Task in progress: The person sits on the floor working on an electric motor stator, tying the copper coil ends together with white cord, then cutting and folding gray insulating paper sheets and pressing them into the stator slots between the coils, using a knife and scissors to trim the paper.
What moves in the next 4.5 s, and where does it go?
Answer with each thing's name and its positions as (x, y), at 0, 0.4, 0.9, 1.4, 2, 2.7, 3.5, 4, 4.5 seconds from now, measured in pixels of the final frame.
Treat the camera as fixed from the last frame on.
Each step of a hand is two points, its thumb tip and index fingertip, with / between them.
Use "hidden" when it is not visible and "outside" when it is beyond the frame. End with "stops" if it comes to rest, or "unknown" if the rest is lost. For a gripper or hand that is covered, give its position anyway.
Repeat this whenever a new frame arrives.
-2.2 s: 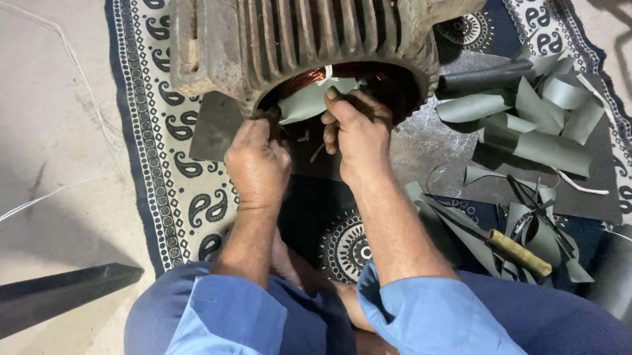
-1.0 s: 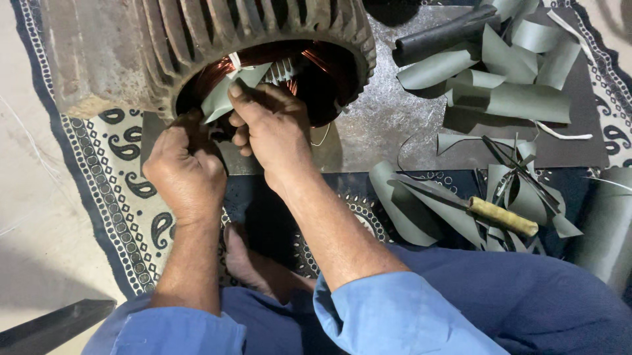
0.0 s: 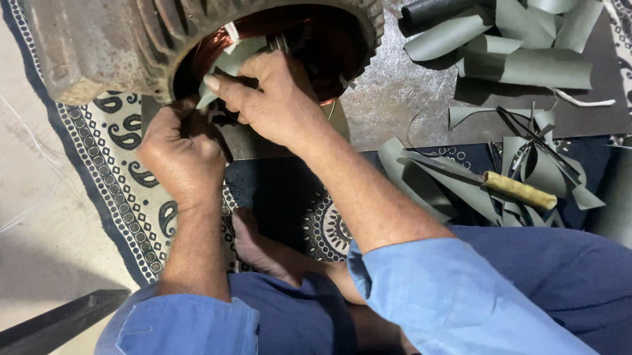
small gray insulating paper piece: (225, 69) (226, 73) (216, 77) (220, 75) (173, 89) (165, 90) (216, 56) (199, 69) (201, 71)
left hand: (194, 116)/(191, 101) (195, 118)/(193, 97) (194, 125)/(190, 97) (215, 104)/(195, 96) (157, 129)/(158, 126) (168, 117)/(169, 118) (205, 98)/(200, 86) (182, 117)/(186, 112) (189, 116)/(189, 103)
right hand: (211, 80)/(225, 87) (247, 71)/(254, 70) (223, 74)/(238, 66) (264, 178)/(271, 172) (249, 209)/(252, 209) (251, 202)/(252, 205) (259, 221)/(263, 219) (255, 229)/(259, 224) (259, 228)/(263, 224)

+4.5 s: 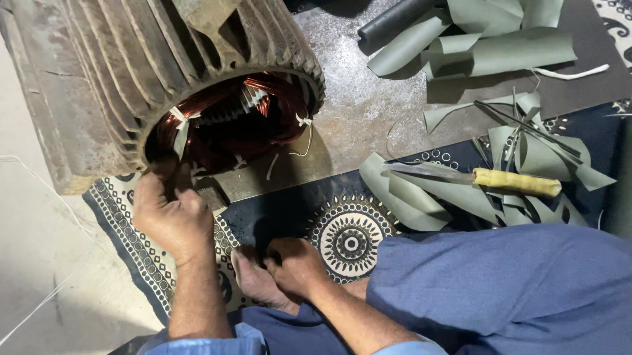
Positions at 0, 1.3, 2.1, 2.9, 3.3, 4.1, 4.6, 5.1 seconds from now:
small gray insulating paper piece: (181, 138) (184, 140) (182, 141) (183, 140) (191, 133) (193, 136) (197, 134) (197, 134)
left hand: (178, 177)/(174, 167) (184, 184)/(176, 169) (182, 184)/(175, 167) (168, 183)/(165, 163) (172, 178)/(165, 163) (160, 176)/(174, 174) (211, 169)/(171, 162) (213, 161)/(186, 156)
right hand: (266, 260)/(270, 256) (192, 135)/(197, 137) (241, 137)/(248, 143) (270, 252)/(279, 251) (264, 255)/(272, 252) (248, 254)/(254, 244) (258, 239)/(259, 233) (277, 264)/(281, 251)

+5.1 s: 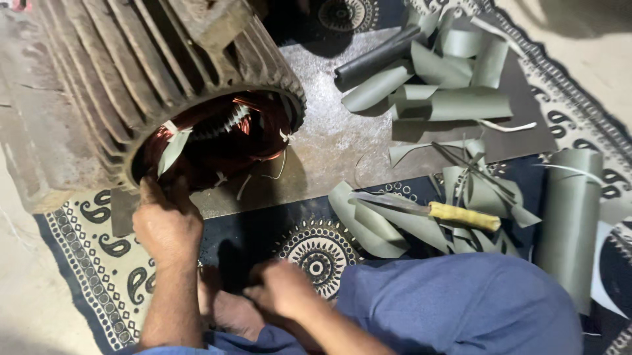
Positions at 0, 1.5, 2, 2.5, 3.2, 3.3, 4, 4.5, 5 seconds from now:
ribbed electric motor stator: (178, 84) (178, 84) (178, 84) (178, 84) (178, 84) (178, 84) (180, 99) (174, 104) (171, 106)
long rounded gray insulating paper piece: (365, 223) (215, 196) (204, 192) (194, 188) (192, 197) (195, 196) (196, 194) (176, 192) (174, 195)
left hand: (183, 179)/(155, 172) (182, 214)/(184, 219) (169, 216)/(178, 210) (208, 201)/(183, 204) (190, 200)/(182, 206) (191, 199)/(184, 201) (213, 202)/(199, 192) (202, 190)/(179, 177) (192, 183)/(164, 171)
right hand: (240, 287)/(245, 273) (218, 200)/(225, 191) (173, 205)/(180, 194) (214, 241)/(215, 221) (212, 240)/(207, 215) (223, 230)/(223, 204) (285, 131)/(306, 62) (277, 156)/(298, 89) (269, 166)/(293, 97)

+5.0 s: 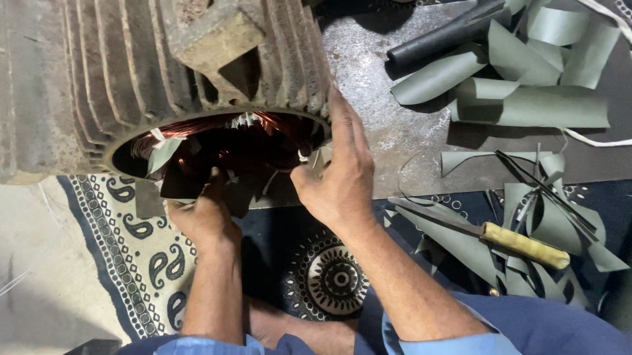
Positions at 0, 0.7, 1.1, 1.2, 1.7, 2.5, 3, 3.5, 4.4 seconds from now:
ribbed electric motor stator: (197, 89) (205, 88) (205, 88) (205, 88) (205, 88) (205, 88) (205, 88) (205, 88) (216, 94)
long rounded gray insulating paper piece: (197, 187) (202, 191) (201, 188) (200, 189) (186, 194) (204, 192) (201, 193) (192, 193) (190, 195)
left hand: (218, 171)/(189, 156) (201, 206)/(200, 199) (219, 181)/(215, 175) (216, 185)/(209, 183) (187, 207)/(181, 196) (201, 188)/(203, 180) (196, 190)/(187, 174) (206, 196)/(195, 181) (195, 187)/(194, 173)
right hand: (303, 164)/(341, 86) (279, 203)/(280, 199) (248, 253)/(254, 239) (247, 252)/(256, 236) (246, 235)/(253, 227) (249, 237)/(254, 220) (259, 234)/(259, 218) (260, 232)/(259, 220) (256, 181)/(239, 138)

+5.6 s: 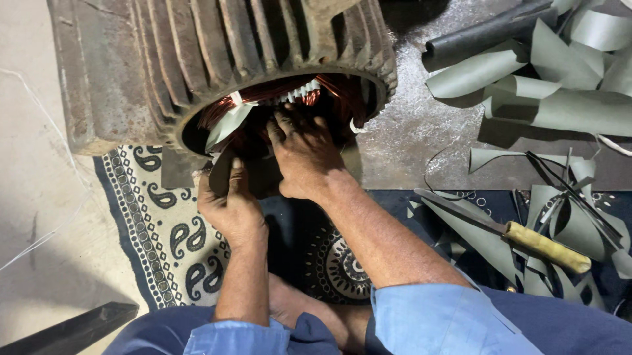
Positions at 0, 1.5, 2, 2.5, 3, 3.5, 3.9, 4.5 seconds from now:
ribbed electric motor stator: (257, 64) (243, 76) stops
long rounded gray insulating paper piece: (235, 173) (207, 172) (193, 186) (207, 191) (219, 184) (237, 185) (240, 177) (230, 155)
left hand: (238, 161)/(233, 156) (196, 160)/(204, 150) (187, 181)/(183, 163) (198, 194)/(193, 180) (211, 173)/(200, 179) (214, 154)/(200, 153) (227, 177)/(212, 166) (238, 155)/(226, 137)
right hand: (291, 178)/(272, 121) (266, 184)/(267, 189) (268, 192)/(268, 190) (243, 181)/(242, 175) (256, 200)/(247, 196) (253, 193)/(250, 189) (256, 183)/(257, 171) (456, 204)/(470, 182)

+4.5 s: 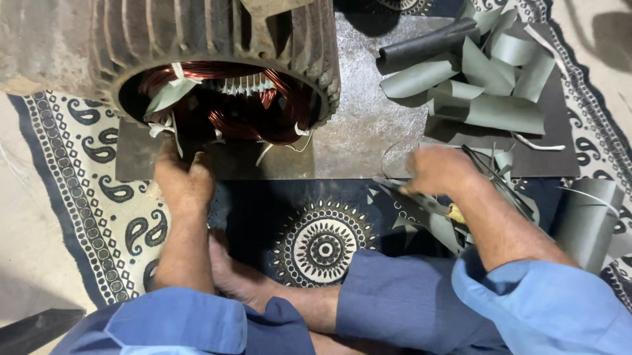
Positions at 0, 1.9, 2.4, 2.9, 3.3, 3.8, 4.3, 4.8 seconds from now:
dark metal scissors: (494, 177) (494, 177) (494, 177) (494, 177) (494, 177) (424, 104) (428, 104) (393, 80)
right hand: (406, 193)/(417, 175) outside/(498, 347) outside (440, 241)/(462, 222) (464, 224)/(457, 203) (424, 119)/(427, 110) (392, 98)/(396, 92) (281, 166)/(278, 158)

